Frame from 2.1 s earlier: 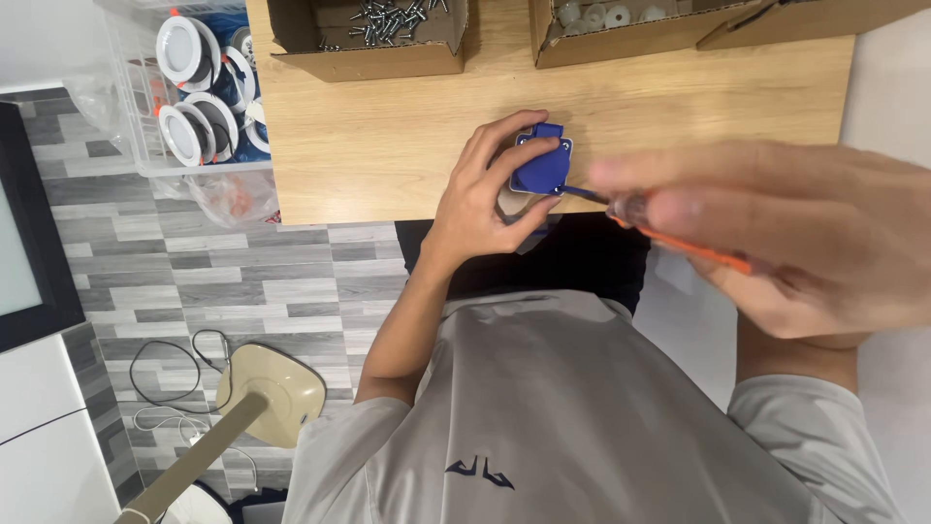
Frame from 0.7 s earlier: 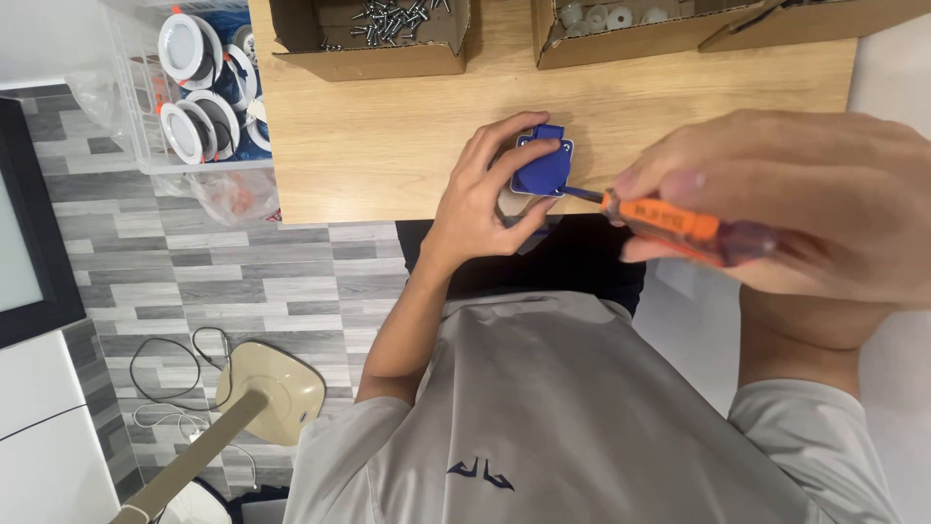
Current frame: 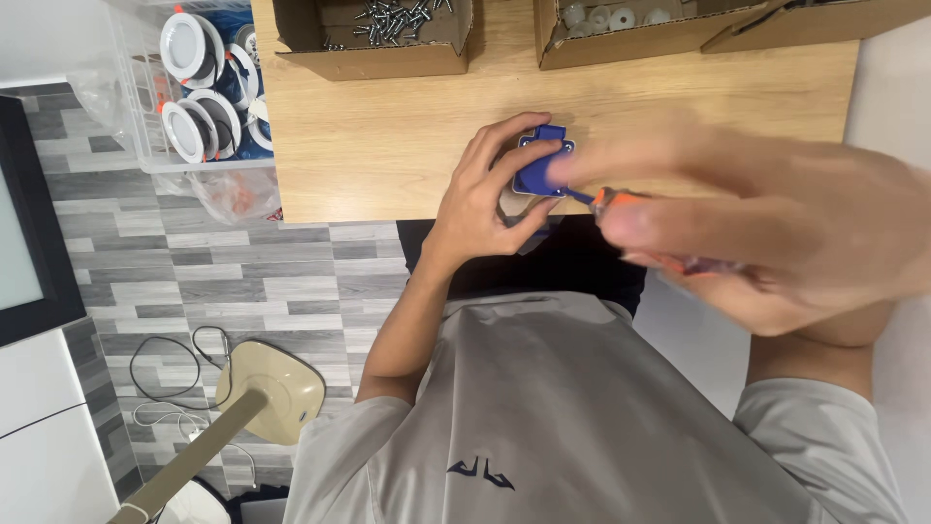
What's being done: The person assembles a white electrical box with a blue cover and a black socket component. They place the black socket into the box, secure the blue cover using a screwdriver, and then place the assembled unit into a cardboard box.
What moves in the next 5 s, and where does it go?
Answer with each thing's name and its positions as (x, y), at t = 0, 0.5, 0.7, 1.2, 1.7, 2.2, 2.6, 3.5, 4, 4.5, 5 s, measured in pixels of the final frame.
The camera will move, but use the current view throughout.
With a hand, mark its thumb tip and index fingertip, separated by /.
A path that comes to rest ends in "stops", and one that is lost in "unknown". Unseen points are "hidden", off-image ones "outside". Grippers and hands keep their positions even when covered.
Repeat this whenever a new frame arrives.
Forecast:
white electrical box with blue cover: (541, 164) (542, 166) (540, 163) (523, 150) (527, 151) (532, 151) stops
orange-handled screwdriver: (626, 213) (638, 207) (637, 179) (625, 141) (687, 64) outside outside (642, 215) (632, 257) (636, 259) (638, 264)
small metal screw: hidden hidden hidden hidden hidden hidden hidden (460, 199) (479, 258) (476, 252) (475, 251)
left hand: (548, 195)/(556, 147) (565, 195)/(548, 145) (568, 189)/(539, 143) (559, 168)/(515, 129) (557, 177)/(530, 129) (552, 181)/(542, 134) (553, 179)/(543, 135) (445, 228)/(443, 191) (477, 260)/(482, 247) (466, 252)/(465, 246) (472, 245)/(473, 239)
right hand: (660, 239)/(622, 226) (684, 229)/(657, 163) (629, 227)/(649, 124) (614, 169)/(669, 72) (738, 96)/(772, 17) (497, 16)/outside (505, 8)/outside (715, 240)/(772, 218) (692, 276)/(749, 256) (698, 278)/(752, 259) (699, 286)/(755, 264)

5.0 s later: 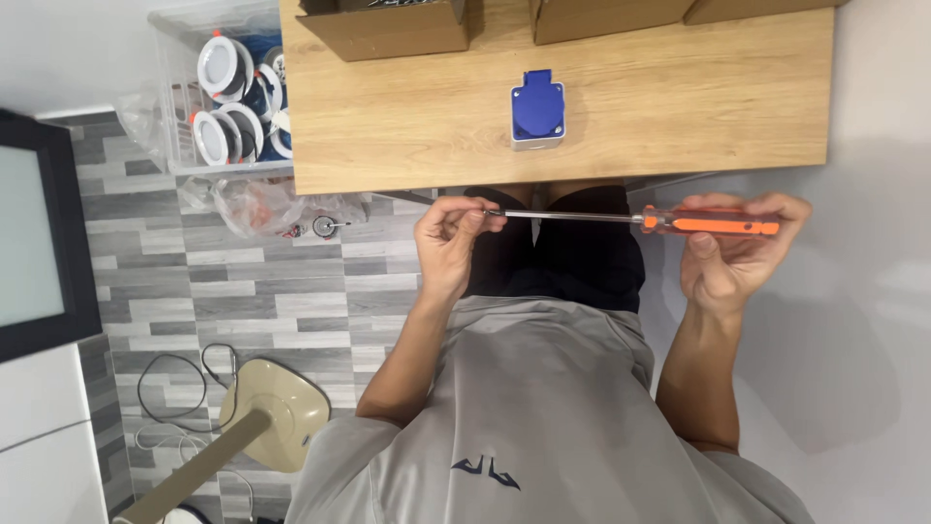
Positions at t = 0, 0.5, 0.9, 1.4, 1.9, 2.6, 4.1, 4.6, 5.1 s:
white electrical box with blue cover: (537, 112) (537, 112) (537, 112) (537, 112) (537, 102) (539, 110) (537, 102) (548, 95) (535, 114)
orange-handled screwdriver: (639, 220) (625, 216) (611, 220) (530, 208) (387, 100) (494, 61) (465, 62) (482, 58) (493, 83)
small metal screw: (482, 213) (483, 214) (515, 259) (508, 226) (488, 137) (512, 107) hidden hidden (504, 100)
left hand: (479, 211)/(480, 208) (482, 218)/(482, 216) (526, 263)/(522, 235) (537, 236)/(516, 163) (429, 119)/(243, 21) (503, 75)/outside (537, 57)/outside (486, 34)/(497, 73) (555, 14)/outside
right hand: (699, 234)/(753, 210) (675, 228)/(723, 210) (645, 219)/(675, 157) (492, 220)/(514, 155) (527, 157)/(531, 62) (528, 150)/(530, 71) (530, 148)/(527, 71) (538, 153)/(536, 78) (532, 149)/(534, 79)

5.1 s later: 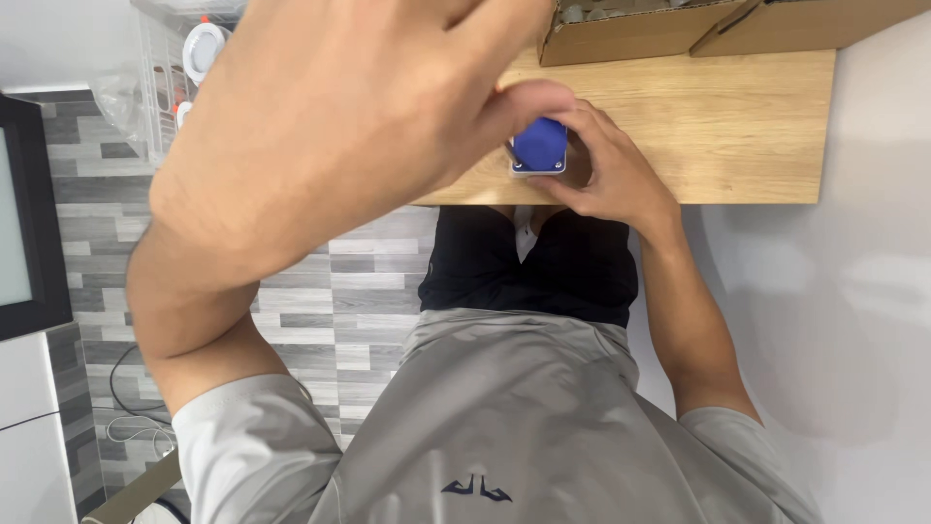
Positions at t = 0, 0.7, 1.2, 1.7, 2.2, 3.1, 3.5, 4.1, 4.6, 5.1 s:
white electrical box with blue cover: (538, 146) (543, 145) (546, 145) (538, 160) (540, 148) (542, 149) (537, 149) (546, 169) (544, 148) (539, 157)
orange-handled screwdriver: (508, 147) (528, 112) (514, 128) (512, 94) (502, 72) (498, 79) (505, 82) (512, 103) (495, 126) (503, 81)
left hand: (574, 81)/(497, 2) (532, 119)/(515, 147) (551, 100)/(483, 88) (519, 128)/(531, 125) (477, 85)/(481, 115) (507, 92)/(472, 126) (542, 170)/(528, 110) (489, 110)/(504, 149) (565, 96)/(484, 62) (460, 94)/(503, 128)

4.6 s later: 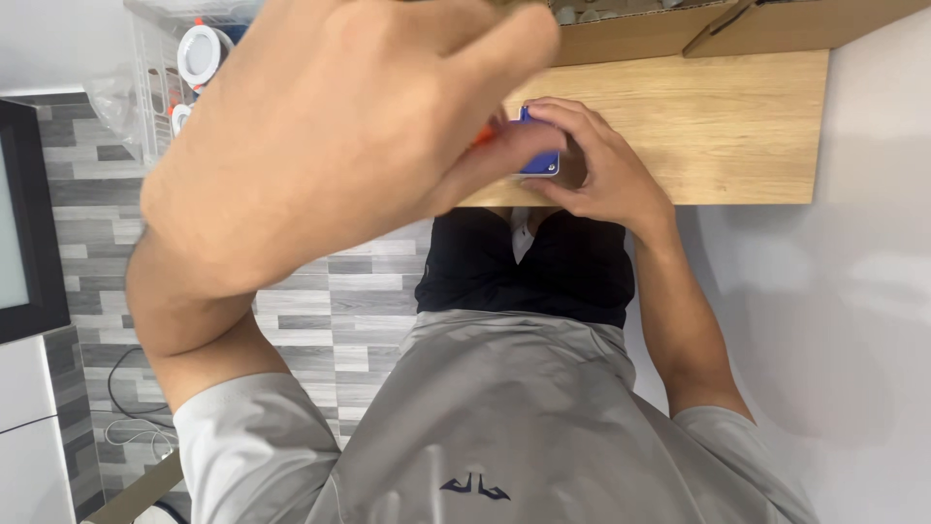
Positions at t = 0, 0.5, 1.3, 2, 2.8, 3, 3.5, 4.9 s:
orange-handled screwdriver: (487, 132) (494, 88) (517, 119) (551, 122) (520, 120) (520, 107) (531, 92) (424, 83)
left hand: (558, 102)/(475, 69) (452, 101)/(494, 136) (524, 99)/(566, 109) (514, 120)/(616, 93) (552, 129)/(566, 37) (549, 123)/(565, 27) (525, 138)/(580, 20) (405, 104)/(430, 14)

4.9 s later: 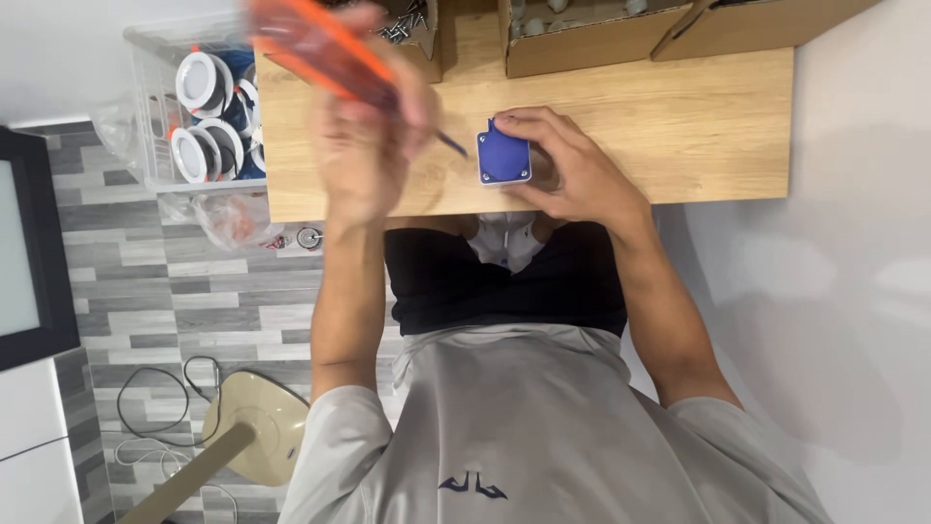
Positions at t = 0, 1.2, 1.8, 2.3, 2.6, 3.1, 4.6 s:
white electrical box with blue cover: (503, 154) (518, 143) (523, 144) (529, 133) (537, 136) (527, 137) (530, 139)
orange-handled screwdriver: (378, 90) (456, 101) (449, 108) stops
left hand: (361, 111)/(382, 25) (484, 114)/(486, 92) (496, 175)/(511, 93) (528, 171)/(522, 108) (530, 181)/(509, 88) (525, 188)/(504, 88) (520, 176)/(501, 91)
right hand: (501, 190)/(499, 125) (520, 181)/(540, 113) (533, 177)/(550, 124) (523, 181)/(550, 81) (540, 157)/(537, 97) (522, 181)/(545, 91) (524, 183)/(548, 96)

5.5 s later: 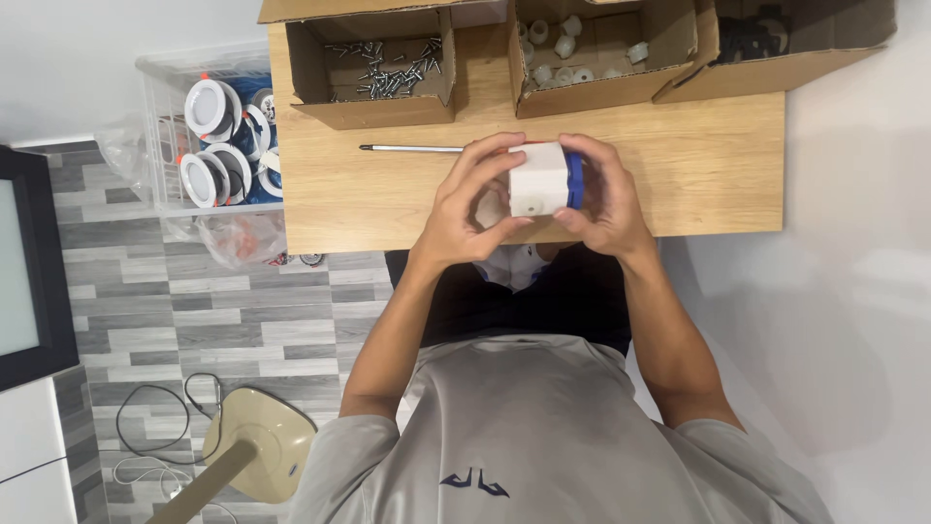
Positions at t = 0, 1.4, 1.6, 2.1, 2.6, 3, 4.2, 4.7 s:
white electrical box with blue cover: (544, 179) (540, 180) (530, 182) (131, 121) (261, 155) hidden hidden hidden
left hand: (534, 221)/(525, 153) (550, 239)/(522, 146) (545, 226)/(507, 151) (175, 142)/(70, 126) (282, 154)/(248, 136) (302, 168)/(289, 151) unknown
right hand: (555, 212)/(568, 140) (526, 227)/(557, 178) (525, 213)/(548, 191) (529, 217)/(558, 182) (525, 211)/(539, 180) (523, 209)/(536, 181) (530, 199)/(538, 173) (533, 200)/(540, 173)

